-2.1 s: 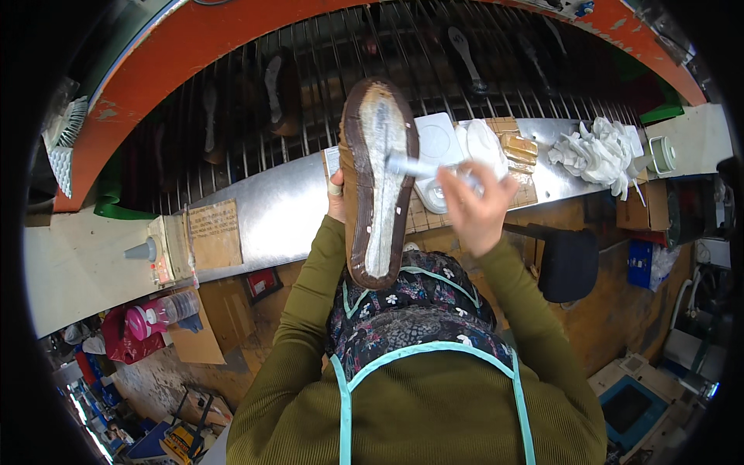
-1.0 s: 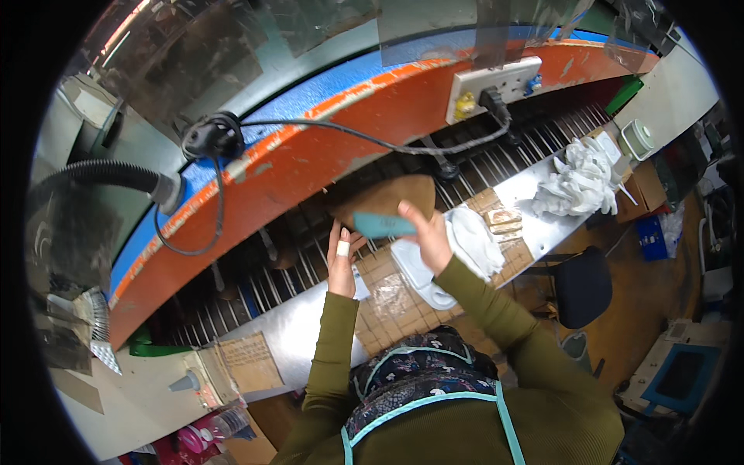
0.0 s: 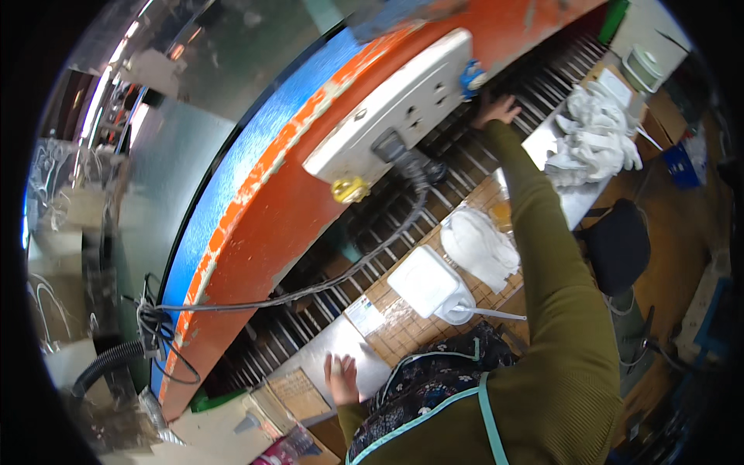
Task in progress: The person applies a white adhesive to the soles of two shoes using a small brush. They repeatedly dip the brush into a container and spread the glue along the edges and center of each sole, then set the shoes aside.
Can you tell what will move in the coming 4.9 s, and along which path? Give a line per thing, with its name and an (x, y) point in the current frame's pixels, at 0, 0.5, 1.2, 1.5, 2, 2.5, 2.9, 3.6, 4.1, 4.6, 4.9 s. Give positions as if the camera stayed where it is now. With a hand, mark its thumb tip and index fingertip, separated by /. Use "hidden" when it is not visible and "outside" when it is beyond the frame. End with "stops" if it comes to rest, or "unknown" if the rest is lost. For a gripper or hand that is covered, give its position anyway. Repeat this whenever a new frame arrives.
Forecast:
brown shoe on teal last: (341, 242) (331, 249) (274, 382) stops
black leather shoe on teal last: hidden (487, 92) (554, 208) (516, 280) (382, 423) outside (374, 453) (403, 424) (410, 436) stops
small white glue brush: (491, 313) (491, 313) (491, 313) (491, 313) (474, 302) (479, 284) (489, 292) (434, 422) (397, 421) (399, 406) (406, 407)
left hand: (334, 357)/(330, 353) (332, 265)/(342, 268) (363, 255)/(317, 252) (390, 310)/(356, 263) (404, 421)/(377, 383) (361, 437)/(321, 434) (386, 431)/(343, 445) (398, 424)/(382, 442) (410, 431)/(401, 452) (406, 431)/(397, 453) (405, 435)/(396, 456)
right hand: (479, 112)/(485, 86) (481, 120)/(477, 81) (594, 251)/(600, 209) (568, 348)/(603, 265) (477, 311)/(478, 291) (484, 288)/(485, 286) (492, 292)/(490, 294) (455, 426)/(448, 426) (414, 420)/(405, 427) (416, 405)/(407, 414) (426, 405)/(414, 415)

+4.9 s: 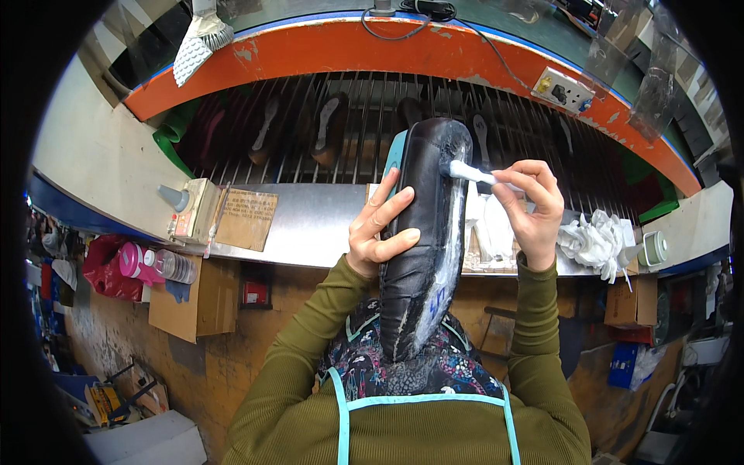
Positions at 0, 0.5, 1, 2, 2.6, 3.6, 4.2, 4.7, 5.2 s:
black leather shoe on teal last: (424, 236) (427, 240) (423, 241) (413, 238) (409, 231) (407, 221) (408, 229) (404, 230) (388, 246)
small white glue brush: (484, 177) (486, 176) (477, 208) (468, 236) (467, 230) (452, 255) (454, 259) (438, 227) (471, 236)
left hand: (418, 237)/(414, 234) (419, 239)/(417, 237) (416, 236)/(414, 233) (410, 232)/(404, 225) (411, 225)/(399, 210) (406, 213)/(396, 186) (405, 220)/(396, 186) (407, 245)/(407, 212) (397, 297)/(407, 255)
right hand: (494, 187)/(496, 174) (496, 185)/(500, 173) (489, 217)/(492, 205) (479, 248)/(484, 235) (471, 250)/(473, 238) (463, 266)/(464, 256) (463, 264)/(462, 253) (448, 234)/(448, 222) (475, 243)/(471, 240)

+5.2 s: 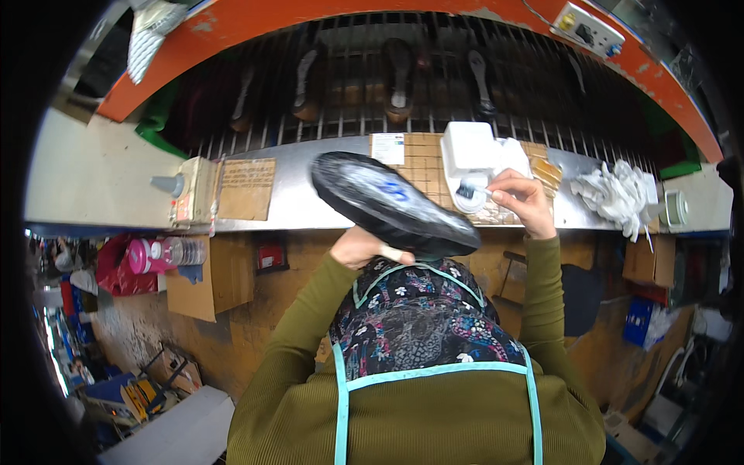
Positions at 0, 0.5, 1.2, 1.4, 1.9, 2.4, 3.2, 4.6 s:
black leather shoe on teal last: (395, 207) (321, 191) (415, 176) (421, 182) (434, 184) (434, 190) (413, 191) (406, 171)
small white glue brush: (488, 191) (490, 203) (464, 188) (459, 159) (481, 113) (479, 175) (462, 204) (469, 214)
left hand: (409, 264)/(417, 214) (256, 187)/(336, 151) (382, 189)/(413, 145) (398, 200)/(418, 150) (407, 211)/(426, 151) (403, 173)/(435, 157) (389, 176)/(408, 157) (388, 145)/(398, 133)
right hand: (493, 199)/(489, 195) (495, 205)/(497, 205) (477, 201)/(478, 187) (476, 176)/(477, 162) (492, 128)/(495, 113) (488, 182)/(489, 169) (472, 218)/(473, 203) (481, 223)/(479, 210)

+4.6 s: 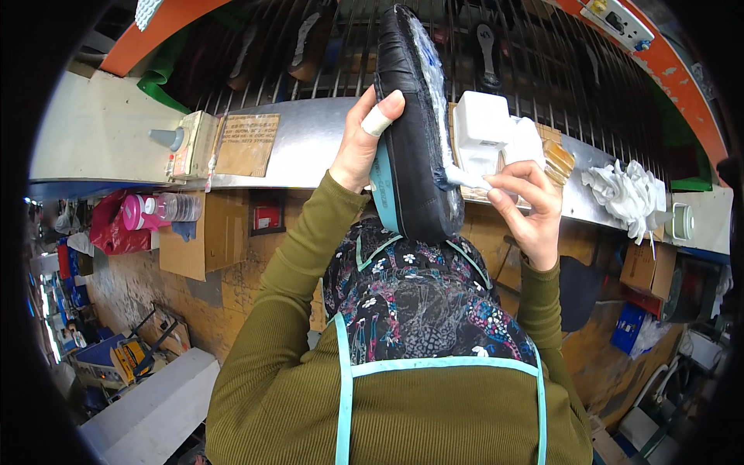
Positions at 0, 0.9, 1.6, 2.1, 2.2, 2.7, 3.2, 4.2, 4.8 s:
black leather shoe on teal last: (416, 128) (432, 135) (428, 146) (423, 166) (423, 171) (420, 204) (420, 218) (439, 229) (444, 226)
small white glue brush: (479, 181) (500, 201) (497, 198) (480, 196) (476, 196) (448, 197) (442, 202) (421, 187) (435, 182)
left hand: (399, 96)/(411, 90) (416, 87)/(436, 100) (413, 87)/(444, 105) (412, 103)/(449, 127) (409, 109)/(454, 135) (411, 161)/(455, 184) (418, 229)/(454, 223) (442, 211)/(473, 252) (458, 204)/(491, 250)
right hand: (492, 193)/(490, 178) (508, 208)/(508, 194) (505, 205)/(505, 191) (491, 199)/(488, 184) (486, 198)/(482, 182) (458, 192)/(453, 176) (455, 200)/(448, 185) (438, 186)/(428, 171) (454, 179)/(444, 164)

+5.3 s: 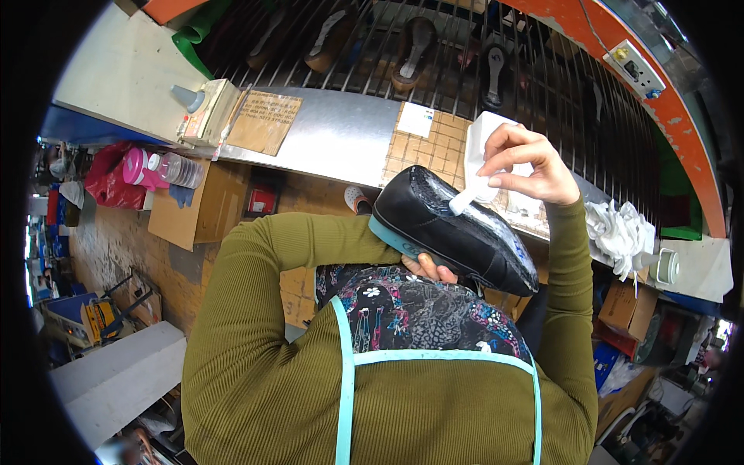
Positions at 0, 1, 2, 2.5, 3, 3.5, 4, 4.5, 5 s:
black leather shoe on teal last: (453, 229) (460, 137) (422, 123) (390, 119) (388, 120) (381, 125) (387, 125) (459, 135) (495, 158)
small white glue brush: (474, 189) (505, 147) (509, 219) (504, 211) stops
white sole-shaped filler pad: hidden hidden hidden (540, 186) (523, 180) (521, 181) (520, 173) (545, 257) (565, 264)
left hand: (464, 204)/(488, 257) (425, 100)/(467, 109) (384, 99)/(428, 113) (338, 97)/(402, 99) (336, 100)/(394, 99) (329, 107)/(386, 108) (348, 100)/(394, 93) (424, 96)/(477, 118) (451, 106)/(525, 158)
right hand: (490, 188)/(484, 174) (516, 167)/(522, 156) (507, 221)/(510, 218) (555, 179)/(559, 182) (528, 167)/(529, 164) (525, 167)/(529, 164) (510, 180)/(509, 180) (541, 272)/(546, 269) (580, 257)/(589, 248)

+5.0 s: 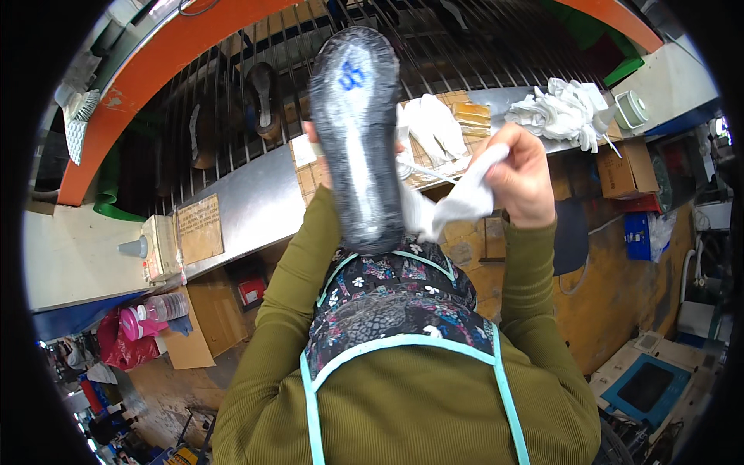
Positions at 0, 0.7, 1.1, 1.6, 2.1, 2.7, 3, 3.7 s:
black leather shoe on teal last: (358, 139) (355, 181) (355, 138) (353, 150) (353, 148) (354, 165) (333, 179) (345, 162)
small white glue brush: (430, 172) (430, 172) (430, 172) (430, 172) (430, 172) (430, 172) (420, 168) (425, 142)
white sole-shaped filler pad: (471, 188) (437, 152) (380, 204) (341, 132) (348, 132) (352, 145) (326, 154) (340, 139)
white sole-shaped filler pad: (416, 212) hidden hidden hidden (395, 172) stops
left hand: (291, 129)/(385, 118) (339, 153)/(397, 155) (300, 122)/(364, 109) (297, 133)/(358, 111) (300, 142)/(359, 116) (305, 150)/(357, 137) (292, 165)/(333, 152) (298, 146)/(345, 139)
right hand: (483, 169)/(491, 153) (454, 141)/(457, 133) (393, 176)/(390, 160) (350, 86)/(354, 78) (357, 88)/(366, 71) (397, 197)/(415, 139) (428, 177)/(429, 169) (437, 151)/(435, 147)

